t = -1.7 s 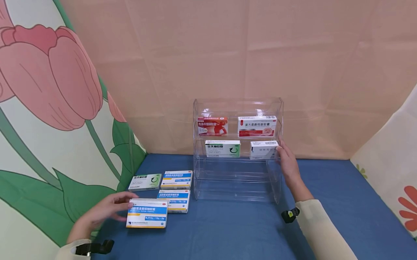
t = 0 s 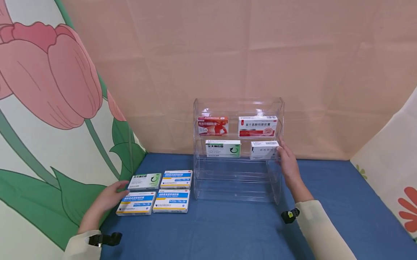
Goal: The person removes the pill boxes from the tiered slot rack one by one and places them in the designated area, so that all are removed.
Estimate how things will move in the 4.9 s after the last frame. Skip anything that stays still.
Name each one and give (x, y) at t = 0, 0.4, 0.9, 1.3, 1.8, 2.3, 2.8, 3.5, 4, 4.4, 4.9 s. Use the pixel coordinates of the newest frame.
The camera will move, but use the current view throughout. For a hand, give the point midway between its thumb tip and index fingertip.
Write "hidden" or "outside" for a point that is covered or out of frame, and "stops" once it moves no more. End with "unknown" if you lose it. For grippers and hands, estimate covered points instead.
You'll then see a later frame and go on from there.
green and white pill box: (223, 149) (223, 149) (223, 149) (223, 149) (223, 149) (223, 149) (223, 149) (223, 149) (223, 149) (224, 148) (227, 138)
left hand: (125, 186) (144, 177) (162, 169) (174, 166) (185, 161) (199, 152) (208, 146) (209, 142) (209, 142) (210, 144) (211, 135)

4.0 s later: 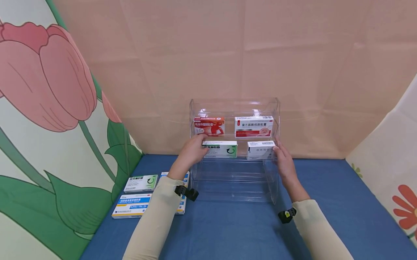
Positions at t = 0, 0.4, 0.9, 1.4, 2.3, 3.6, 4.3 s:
green and white pill box: (220, 149) (221, 149) (224, 139) (223, 147) (215, 170) (210, 202) (209, 213)
left hand: (205, 143) (206, 145) (207, 135) (207, 141) (199, 163) (197, 192) (196, 201)

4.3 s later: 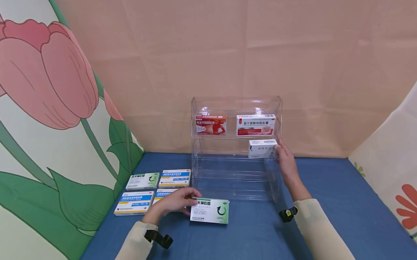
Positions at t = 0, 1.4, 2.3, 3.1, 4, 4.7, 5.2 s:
left hand: (197, 200) (209, 201) (232, 167) (243, 149) (250, 146) (250, 145) (247, 140)

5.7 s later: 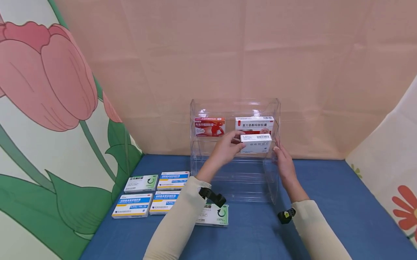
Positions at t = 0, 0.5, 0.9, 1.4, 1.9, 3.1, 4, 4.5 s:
small white pill box: (256, 144) (254, 151) (255, 161) (255, 175) (253, 190) (255, 211) (256, 218) (256, 218)
left hand: (243, 140) (241, 149) (241, 159) (242, 170) (241, 185) (244, 203) (245, 209) (244, 210)

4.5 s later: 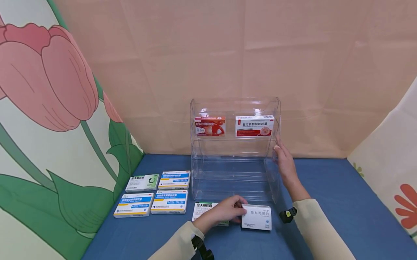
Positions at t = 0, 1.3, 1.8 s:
left hand: (245, 209) (240, 156) unknown

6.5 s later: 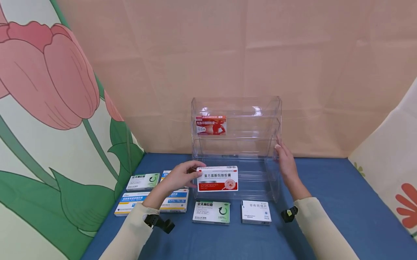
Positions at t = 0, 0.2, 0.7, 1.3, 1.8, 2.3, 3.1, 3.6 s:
white pill box with red band: (218, 178) (217, 183) (214, 194) (211, 209) (209, 221) (207, 237) (207, 242) (208, 241)
left hand: (202, 171) (202, 174) (199, 184) (196, 197) (194, 208) (193, 222) (193, 227) (192, 226)

